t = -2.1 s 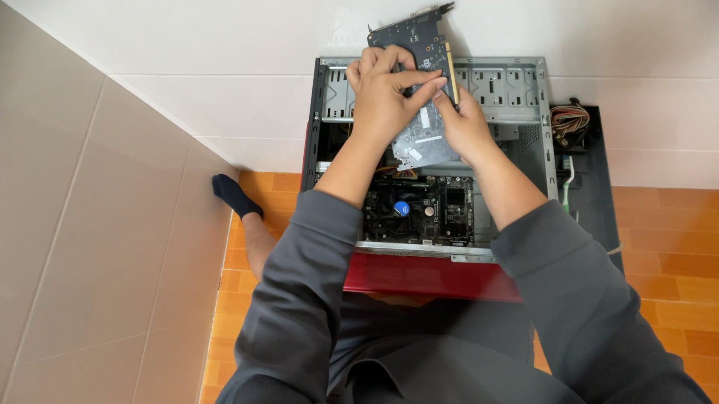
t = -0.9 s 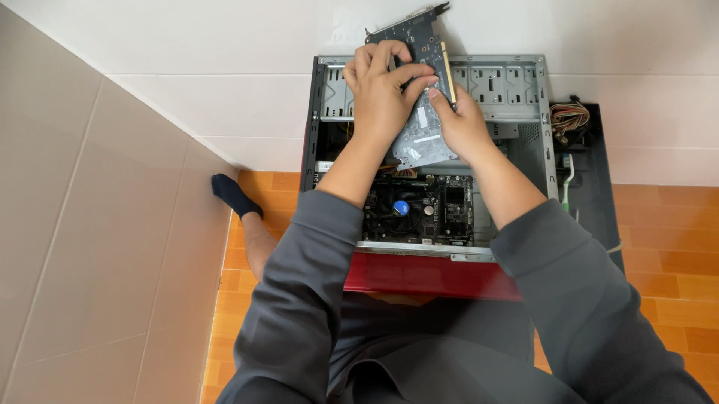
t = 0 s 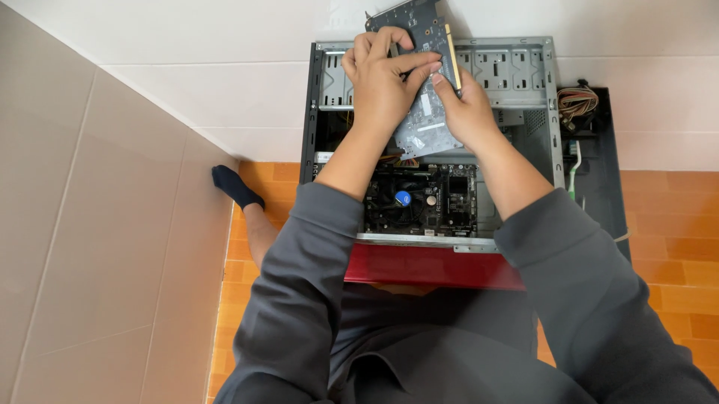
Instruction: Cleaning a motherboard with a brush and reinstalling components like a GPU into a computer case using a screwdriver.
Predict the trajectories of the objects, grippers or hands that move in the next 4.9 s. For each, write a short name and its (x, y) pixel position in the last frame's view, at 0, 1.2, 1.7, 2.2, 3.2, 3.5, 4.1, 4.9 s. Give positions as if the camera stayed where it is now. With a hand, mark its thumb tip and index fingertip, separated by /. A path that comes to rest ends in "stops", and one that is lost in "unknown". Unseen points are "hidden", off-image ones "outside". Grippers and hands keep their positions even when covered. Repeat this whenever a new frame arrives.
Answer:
black graphics card circuit board: (420, 76) (426, 85) (424, 88) (425, 86) (422, 87) (422, 88) (417, 95) (446, 66)
left hand: (437, 67)/(436, 57) (437, 70)/(440, 57) (440, 64)/(428, 53) (430, 69)/(438, 56) (435, 64)/(437, 56) (443, 67)/(428, 53) (437, 67)/(427, 64) (444, 67)/(434, 39)
right hand: (439, 81)/(435, 72) (442, 78)/(437, 66) (439, 78)/(436, 64) (442, 80)/(438, 67) (437, 81)/(434, 69) (436, 81)/(432, 70) (432, 86)/(427, 79) (478, 57)/(465, 48)

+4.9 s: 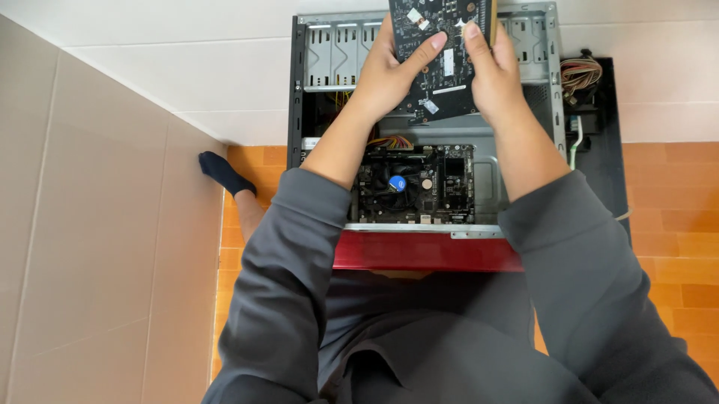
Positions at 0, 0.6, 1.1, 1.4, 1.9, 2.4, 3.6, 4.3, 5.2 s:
black graphics card circuit board: (440, 43) (447, 44) (444, 44) (443, 42) (445, 25) (453, 27) (437, 46) (433, 65) (432, 66)
left hand: (439, 44)/(427, 13) (444, 44)/(428, 4) (441, 41)/(431, 11) (445, 46)/(429, 9) (449, 49)/outside (458, 50)/outside (433, 30)/(412, 4) (421, 43)/(394, 21) (425, 42)/(398, 12)
right hand: (474, 31)/(461, 23) (480, 31)/(472, 46) (476, 32)/(468, 43) (475, 30)/(466, 28) (481, 24)/(484, 29) (491, 20)/(488, 15) (616, 7)/(579, 29) (557, 271)/(558, 268) (555, 252)/(546, 237)

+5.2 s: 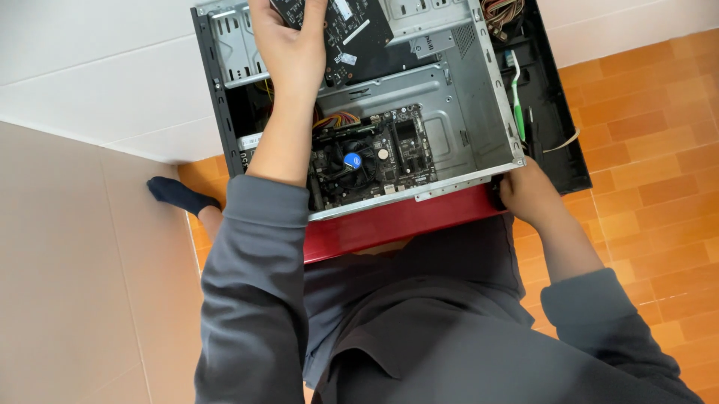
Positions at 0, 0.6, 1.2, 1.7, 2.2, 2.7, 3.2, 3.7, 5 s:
black graphics card circuit board: (337, 20) (335, 12) (353, 11) (322, 4) outside outside outside outside outside
white dual-fan GPU cooler with heatsink: hidden hidden hidden hidden hidden (368, 29) (355, 27) (335, 4) (335, 4)
left hand: outside outside outside (313, 3)/outside outside (364, 30)/(339, 13) (296, 36)/outside outside outside
right hand: (510, 179)/(499, 167) (645, 135)/(658, 131) unknown

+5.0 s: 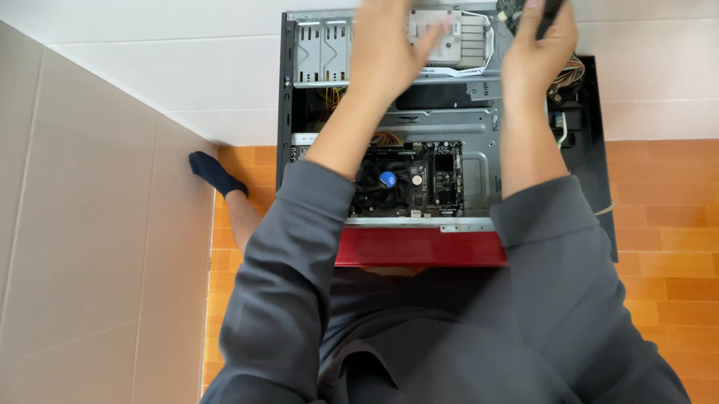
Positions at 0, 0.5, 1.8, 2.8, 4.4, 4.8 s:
black graphics card circuit board: (528, 11) (551, 6) (537, 11) (542, 12) (595, 27) (593, 72)
white dual-fan GPU cooler with heatsink: (433, 40) (432, 38) (412, 42) (407, 41) (406, 43) (415, 46)
left hand: (446, 22)/outside (458, 78)/outside (472, 22)/(475, 18) (466, 24)/(465, 27) (461, 31)/(462, 25) (472, 39)/(471, 26)
right hand: outside/(531, 0) (569, 6)/outside (546, 5)/outside (503, 17)/(517, 21) (541, 6)/(545, 9) unknown

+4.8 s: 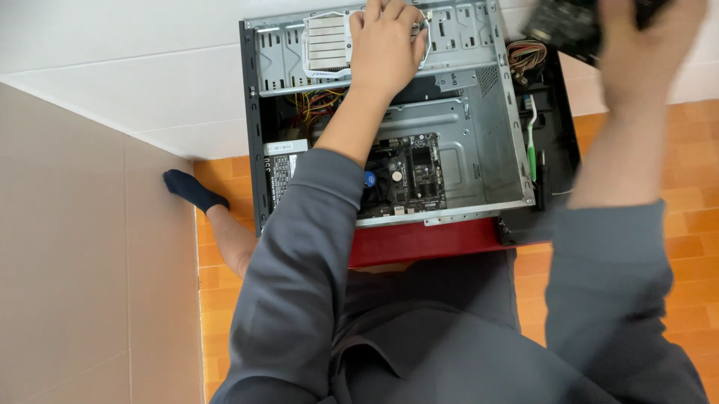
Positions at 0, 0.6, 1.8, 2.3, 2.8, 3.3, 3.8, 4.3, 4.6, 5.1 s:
black graphics card circuit board: (537, 51) (545, 89) (535, 97) (535, 97) (535, 97) (535, 97) (535, 97) (535, 97) hidden hidden
white dual-fan GPU cooler with heatsink: (365, 43) (369, 42) (369, 44) (371, 46) (378, 45) (385, 40) (383, 40) (421, 29) (518, 74) (557, 73)
green and white toothbrush: (530, 138) (530, 138) hidden (573, 132) (573, 176) (560, 185) stops
left hand: (421, 30)/(417, 17) (422, 31)/(421, 22) (422, 35)/(422, 22) (424, 37)/(423, 25) (433, 64)/(407, 15) (400, 84)/(392, 7) (401, 70)/(392, 2) (447, 57)/outside (496, 80)/(491, 9) (472, 59)/outside

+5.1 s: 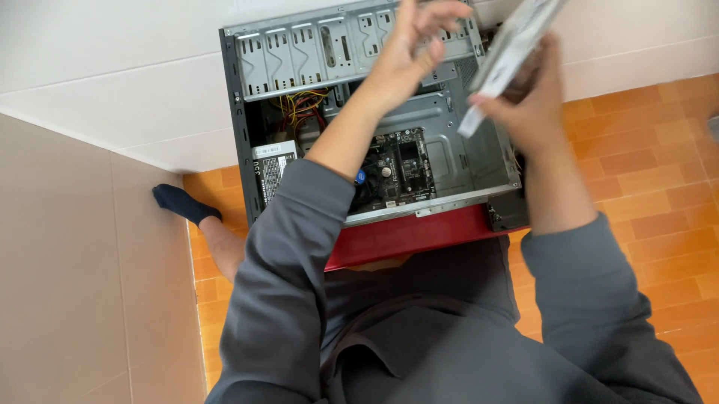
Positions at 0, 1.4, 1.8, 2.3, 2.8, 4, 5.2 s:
white dual-fan GPU cooler with heatsink: (517, 50) (501, 66) (498, 66) (496, 75) stops
black-handled screwdriver: hidden hidden hidden hidden hidden (353, 100) (351, 129)
left hand: (437, 45)/outside outside/(377, 5) (381, 2)/(380, 10) (402, 11)/(392, 22) (419, 21)/(403, 35) (338, 141)/(337, 124) (335, 144)/(335, 127)
right hand: (476, 100)/(531, 29) (513, 85)/(519, 87) (501, 84)/(514, 77) (548, 126)/(546, 124) (529, 183)/(541, 165) (350, 112)/(366, 113) (361, 139)/(361, 129)

